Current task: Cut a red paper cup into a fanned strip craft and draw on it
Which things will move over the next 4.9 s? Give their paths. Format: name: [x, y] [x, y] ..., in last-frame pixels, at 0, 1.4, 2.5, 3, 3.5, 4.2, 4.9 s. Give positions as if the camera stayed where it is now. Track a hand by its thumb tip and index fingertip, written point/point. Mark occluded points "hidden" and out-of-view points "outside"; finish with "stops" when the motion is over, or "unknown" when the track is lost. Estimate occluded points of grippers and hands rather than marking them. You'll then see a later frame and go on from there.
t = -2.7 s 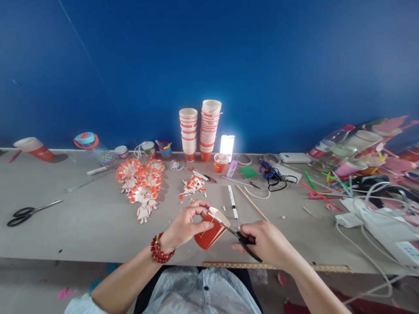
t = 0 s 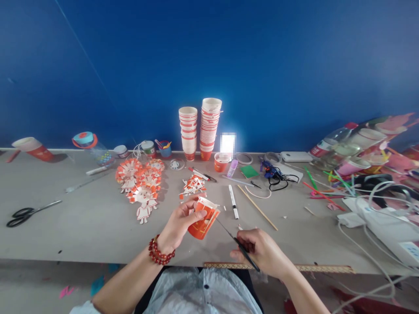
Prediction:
red paper cup: [204, 220] [207, 232] [208, 219] [203, 224] [202, 222] [205, 233] [205, 235]
black-handled scissors: [236, 241] [234, 241] [222, 212] [222, 215] [232, 245] [233, 239] [233, 240]
left hand: [205, 211]/[201, 218] [215, 226]/[214, 228] [213, 232]/[219, 229] [210, 223]/[212, 222] [203, 210]/[198, 218] [212, 223]/[206, 227] [213, 222]/[206, 229]
right hand: [228, 252]/[250, 253] [225, 247]/[247, 249] [216, 219]/[218, 222] [212, 220]/[216, 222] [225, 260]/[243, 259] [223, 247]/[246, 247] [224, 248]/[248, 250]

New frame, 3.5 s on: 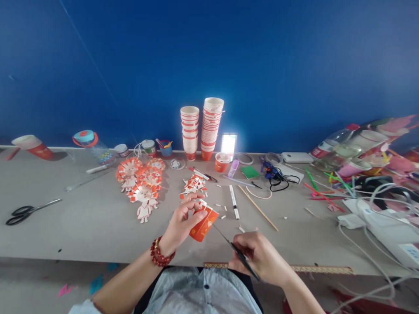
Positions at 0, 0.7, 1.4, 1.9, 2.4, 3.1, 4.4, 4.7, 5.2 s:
red paper cup: [204, 222] [206, 234] [206, 235] [207, 223] [202, 228] [201, 224] [202, 214] [208, 225] [206, 232]
black-handled scissors: [233, 246] [234, 239] [234, 241] [233, 220] [222, 223] [227, 225] [226, 213] [226, 213] [234, 223]
left hand: [205, 210]/[199, 218] [213, 223]/[208, 227] [215, 223]/[208, 229] [215, 223]/[210, 228] [207, 219]/[209, 205] [205, 217]/[206, 202] [210, 223]/[203, 200] [207, 223]/[210, 214] [209, 216]/[208, 220]
right hand: [226, 261]/[245, 260] [225, 248]/[247, 248] [225, 249]/[250, 250] [222, 229]/[224, 220] [211, 231]/[216, 226] [214, 230]/[218, 226] [211, 221]/[217, 221] [211, 221]/[217, 222] [222, 230]/[230, 229]

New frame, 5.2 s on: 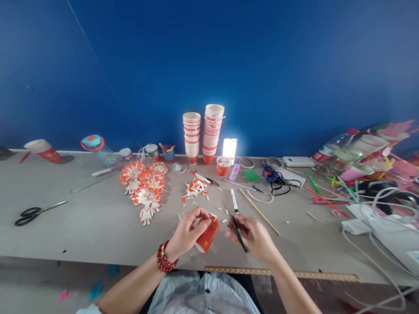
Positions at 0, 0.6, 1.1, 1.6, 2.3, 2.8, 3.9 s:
red paper cup: [207, 234] [206, 236] [206, 236] [205, 231] [206, 223] [208, 221] [196, 216]
black-handled scissors: [234, 225] [230, 237] [231, 237] [238, 222] [231, 225] [245, 229] [254, 220]
left hand: [209, 218]/[209, 222] [208, 220]/[208, 223] [209, 220]/[210, 222] [207, 213]/[206, 218] [199, 220]/[205, 214] [200, 238]/[201, 210] [202, 234]/[196, 206]
right hand: [223, 232]/[230, 232] [223, 245]/[239, 251] [223, 245]/[240, 250] [228, 225]/[231, 231] [217, 231]/[219, 218] [231, 233]/[227, 212] [249, 222]/[260, 233]

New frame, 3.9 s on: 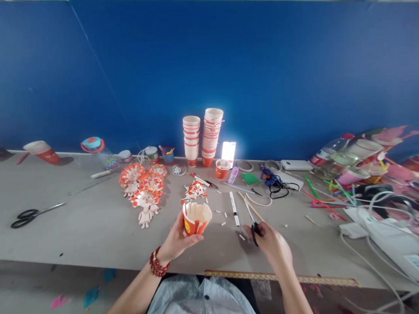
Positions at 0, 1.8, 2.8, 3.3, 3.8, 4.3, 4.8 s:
red paper cup: [196, 219] [210, 234] [209, 227] [210, 216] [204, 227] [209, 226] [210, 228]
black-handled scissors: [253, 223] [246, 217] stops
right hand: [248, 226]/[259, 237] [218, 242]/[209, 213] [217, 214]/[207, 212] [218, 222]/[215, 205] [214, 227]/[209, 209] [218, 219]/[210, 210] [220, 218]/[215, 217]

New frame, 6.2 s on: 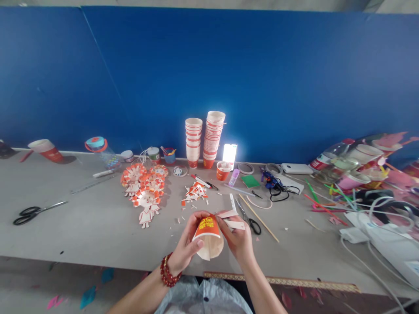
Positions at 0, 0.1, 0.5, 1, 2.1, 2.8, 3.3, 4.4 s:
left hand: [202, 239]/[208, 216] [201, 241]/[208, 217] [199, 246]/[207, 219] [197, 250]/[208, 219] [191, 234]/[207, 215] [192, 239]/[208, 217] [191, 235]/[208, 216] [193, 235]/[206, 217]

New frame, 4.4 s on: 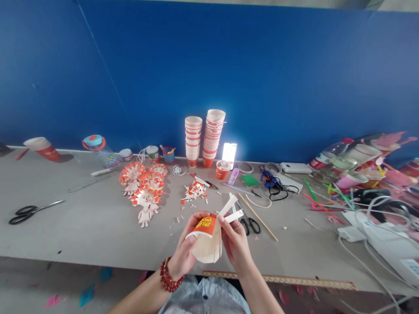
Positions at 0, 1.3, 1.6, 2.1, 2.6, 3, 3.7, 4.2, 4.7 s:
left hand: [193, 235]/[206, 216] [199, 243]/[200, 216] [194, 235]/[201, 213] [195, 234]/[203, 212] [207, 239]/[208, 210] [215, 247]/[207, 210] [208, 258]/[207, 213] [201, 256]/[207, 213] [208, 248]/[201, 209]
right hand: [222, 218]/[219, 221] [216, 222]/[214, 220] [216, 223]/[215, 221] [219, 221]/[218, 223] [226, 222]/[217, 213] [224, 229]/[216, 212] [218, 220]/[216, 219] [221, 223]/[220, 221] [226, 237]/[215, 212]

